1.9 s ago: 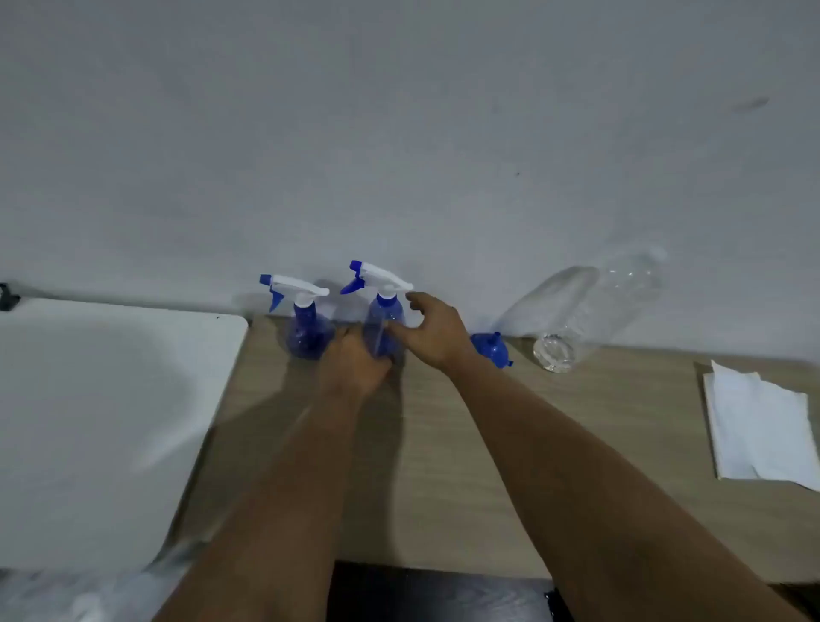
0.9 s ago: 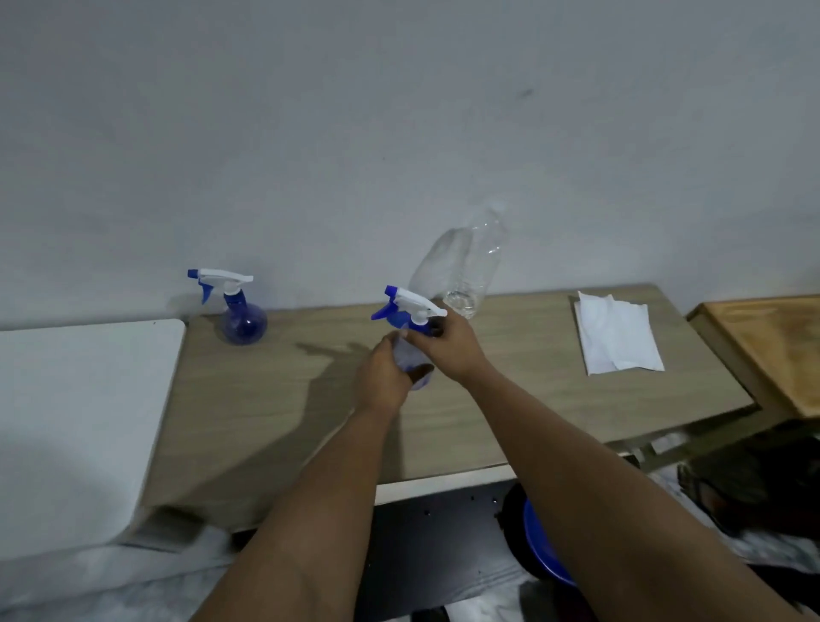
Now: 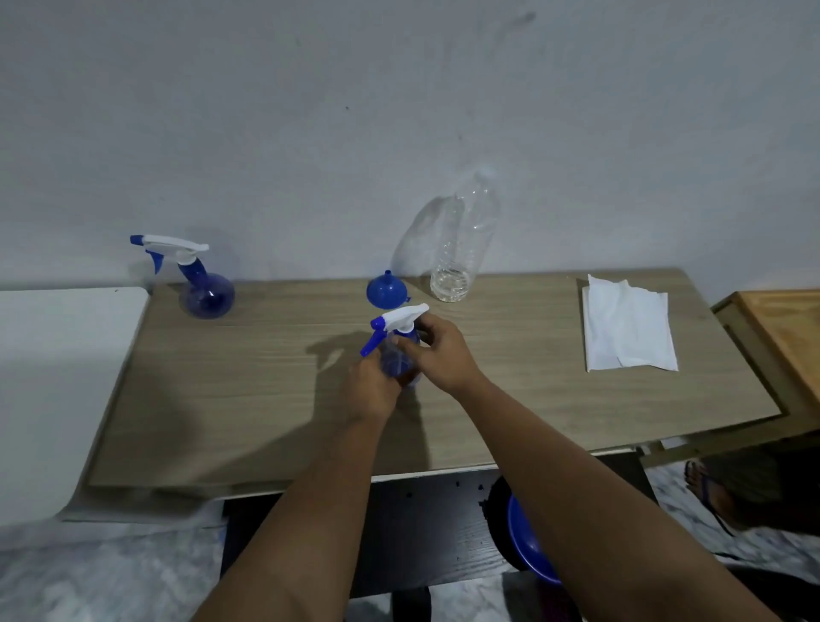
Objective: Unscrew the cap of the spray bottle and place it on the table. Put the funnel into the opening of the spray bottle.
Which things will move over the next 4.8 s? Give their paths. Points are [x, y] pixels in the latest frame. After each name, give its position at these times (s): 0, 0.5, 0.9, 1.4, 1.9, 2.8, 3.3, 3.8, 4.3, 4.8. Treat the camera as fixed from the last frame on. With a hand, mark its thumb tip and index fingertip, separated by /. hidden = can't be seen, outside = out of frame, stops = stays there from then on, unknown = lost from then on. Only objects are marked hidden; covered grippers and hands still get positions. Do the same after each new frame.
white and blue trigger spray cap: [400, 321] [402, 324] [404, 323] [404, 323] [404, 324] [508, 242] [449, 356] [445, 356] [443, 358] [437, 362]
left hand: [420, 370]/[397, 354] [408, 363]/[406, 354] [387, 353]/[400, 364] [406, 371]/[394, 346] [406, 365]/[409, 354] [425, 375]/[404, 346] [418, 380]/[400, 348] [422, 376]/[403, 344] [424, 377]/[403, 342] [394, 369]/[380, 348]
right hand: [397, 342]/[398, 321] [401, 343]/[408, 326] [397, 346]/[406, 323] [401, 347]/[409, 323] [405, 351]/[407, 328] [491, 254]/[492, 269] [465, 369]/[470, 361] [461, 366]/[465, 358] [462, 353]/[475, 345] [376, 305]/[396, 282]

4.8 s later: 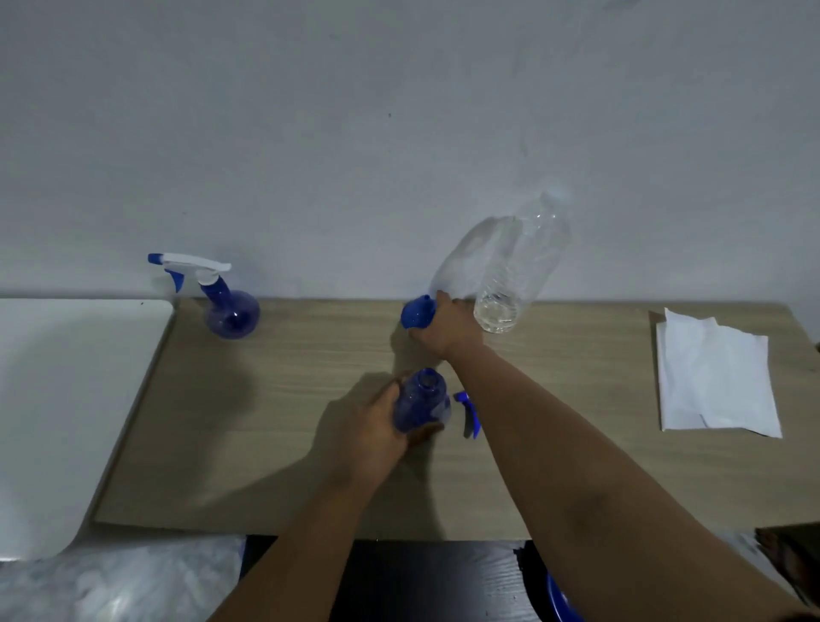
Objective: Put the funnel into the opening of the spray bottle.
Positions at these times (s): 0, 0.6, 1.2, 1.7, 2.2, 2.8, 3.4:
translucent blue spray bottle body: [422, 401] [425, 405] [448, 422] [449, 428] [447, 436] [449, 437] [446, 429]
blue plastic funnel: [419, 313] [424, 326] [446, 327] [444, 367] [457, 385] stops
left hand: [427, 418]/[412, 389] [439, 426]/[418, 387] [464, 448]/[439, 407] [469, 456]/[443, 409] [454, 456]/[441, 416] [462, 449]/[447, 417] [447, 451]/[434, 412]
right hand: [409, 337]/[434, 309] [416, 342]/[437, 294] [434, 348]/[454, 298] [445, 404]/[473, 350] [436, 429]/[474, 353] [443, 431]/[476, 358] [464, 428]/[479, 356]

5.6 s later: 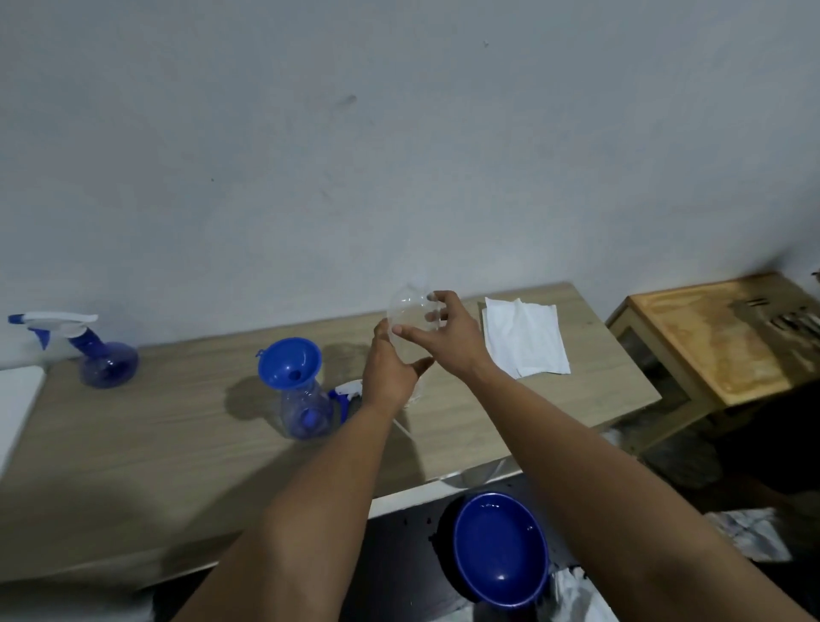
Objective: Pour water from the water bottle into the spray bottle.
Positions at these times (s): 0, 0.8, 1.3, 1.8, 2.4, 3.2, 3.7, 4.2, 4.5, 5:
clear plastic water bottle: [411, 333] [406, 335] [403, 336] [401, 336] [405, 336] [406, 335] [405, 337] [405, 341] [400, 339] [365, 318]
small white bottle cap: [413, 294] [403, 289] [406, 287] [401, 287] [442, 262] [438, 395] [435, 403] stops
right hand: [395, 327]/[428, 296] [397, 299]/[401, 279] [393, 294]/[406, 284] [393, 296]/[395, 278] [429, 265]/[440, 253] [444, 403]/[438, 396] [456, 384]/[449, 373] [400, 353]/[444, 307] [373, 339]/[417, 306] [343, 328]/[366, 278]

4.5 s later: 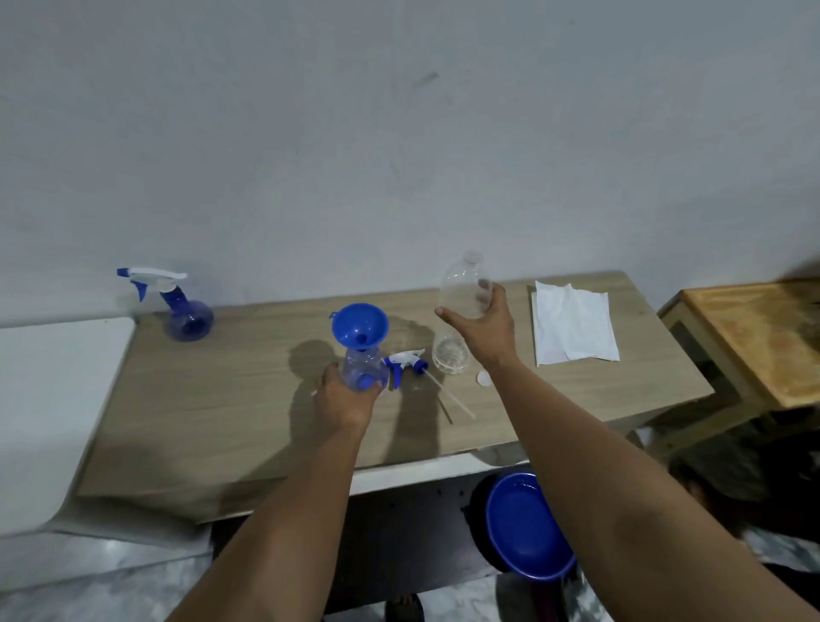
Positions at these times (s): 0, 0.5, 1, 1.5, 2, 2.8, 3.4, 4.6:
clear plastic water bottle: [461, 312] [433, 288] [433, 320] [455, 307] [468, 306] [468, 301] [468, 297] [470, 293]
left hand: [384, 387]/[354, 376] [382, 384]/[365, 355] stops
right hand: [438, 309]/[479, 282] [413, 296]/[437, 250] [417, 331]/[410, 282] [430, 322]/[410, 277] [444, 317]/[418, 279] [449, 310]/[416, 274] stops

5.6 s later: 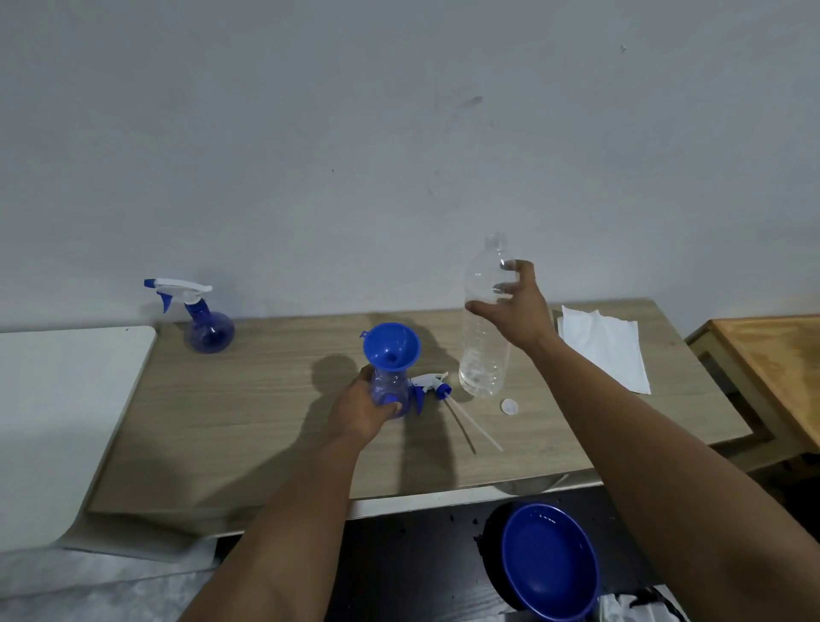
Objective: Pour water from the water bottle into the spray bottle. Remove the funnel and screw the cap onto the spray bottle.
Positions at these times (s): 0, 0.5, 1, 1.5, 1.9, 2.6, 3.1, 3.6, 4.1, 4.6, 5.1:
translucent blue spray bottle body: [391, 389] [391, 390] [389, 392] [382, 396] [381, 399] [376, 388] [369, 383] [368, 384] [371, 391] [372, 395] [376, 397]
white and blue trigger spray cap: [429, 383] [429, 383] [429, 383] [429, 383] [429, 383] [429, 383] [429, 383] [429, 383] [423, 386] [392, 256] [360, 271]
blue plastic funnel: [391, 348] [391, 348] [391, 348] [381, 353] [368, 352] [392, 301] [399, 344] [403, 352] stops
clear plastic water bottle: [488, 318] [474, 310] stops
left hand: [399, 408]/[389, 375] [398, 407]/[389, 374] [398, 409]/[388, 376] [382, 415]/[379, 388] [390, 414]/[379, 384] [387, 410]/[374, 374] [377, 408]/[367, 368] [376, 408]/[365, 367] [376, 417]/[369, 379] [381, 417]/[373, 382] [386, 419]/[377, 381]
right hand: [467, 305]/[502, 267] [451, 308]/[492, 274] [460, 349]/[504, 311] [388, 329]/[399, 316] [354, 389]/[381, 350] [372, 302]/[395, 280] [389, 359]/[408, 335] [403, 364]/[416, 354] [438, 399]/[441, 395] [394, 278]/[407, 270] [368, 296]/[376, 283]

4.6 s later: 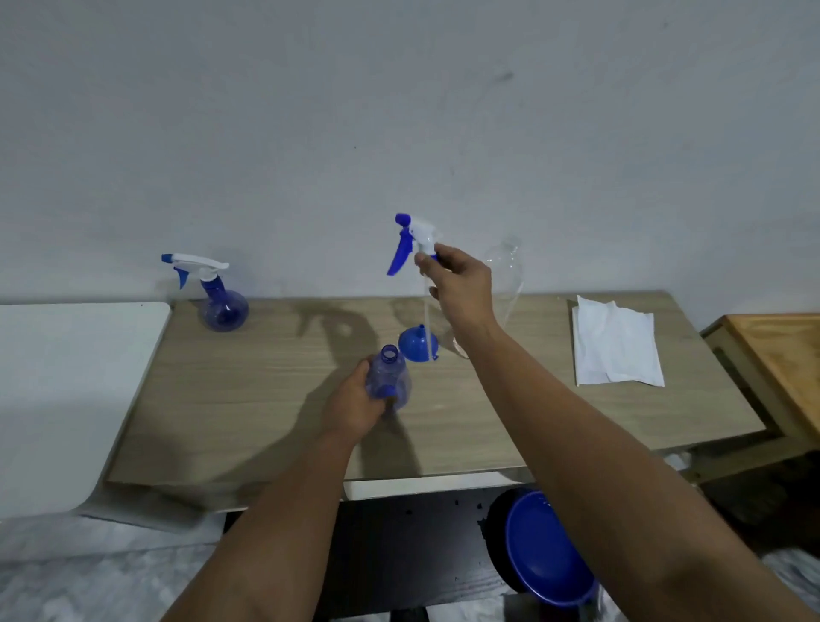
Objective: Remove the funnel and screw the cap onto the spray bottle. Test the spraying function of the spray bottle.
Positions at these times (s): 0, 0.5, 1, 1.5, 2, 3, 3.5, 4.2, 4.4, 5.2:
translucent blue spray bottle body: [388, 377] [392, 379] [390, 382] [391, 382] [391, 383] [390, 381] [390, 382] [381, 436] [371, 496] [359, 537]
white and blue trigger spray cap: [418, 236] [385, 250] [381, 334] [389, 341] [394, 334] [397, 334] [398, 336] [362, 352] [329, 408] [297, 449]
left hand: [396, 400]/[389, 365] [402, 402]/[393, 363] [395, 400]/[391, 371] [406, 401]/[392, 365] [394, 393]/[390, 366] [391, 393]/[390, 370] [395, 392]/[393, 372] [294, 426]/[271, 395] [256, 442]/[228, 413] [242, 452]/[215, 422]
right hand: [417, 259]/[429, 252] [390, 277]/[398, 263] [389, 359]/[395, 343] [395, 362]/[398, 343] [385, 364]/[398, 352] [384, 362]/[396, 353] [386, 364]/[393, 349] [355, 369]/[344, 352] [316, 423]/[321, 432] [280, 459]/[303, 474]

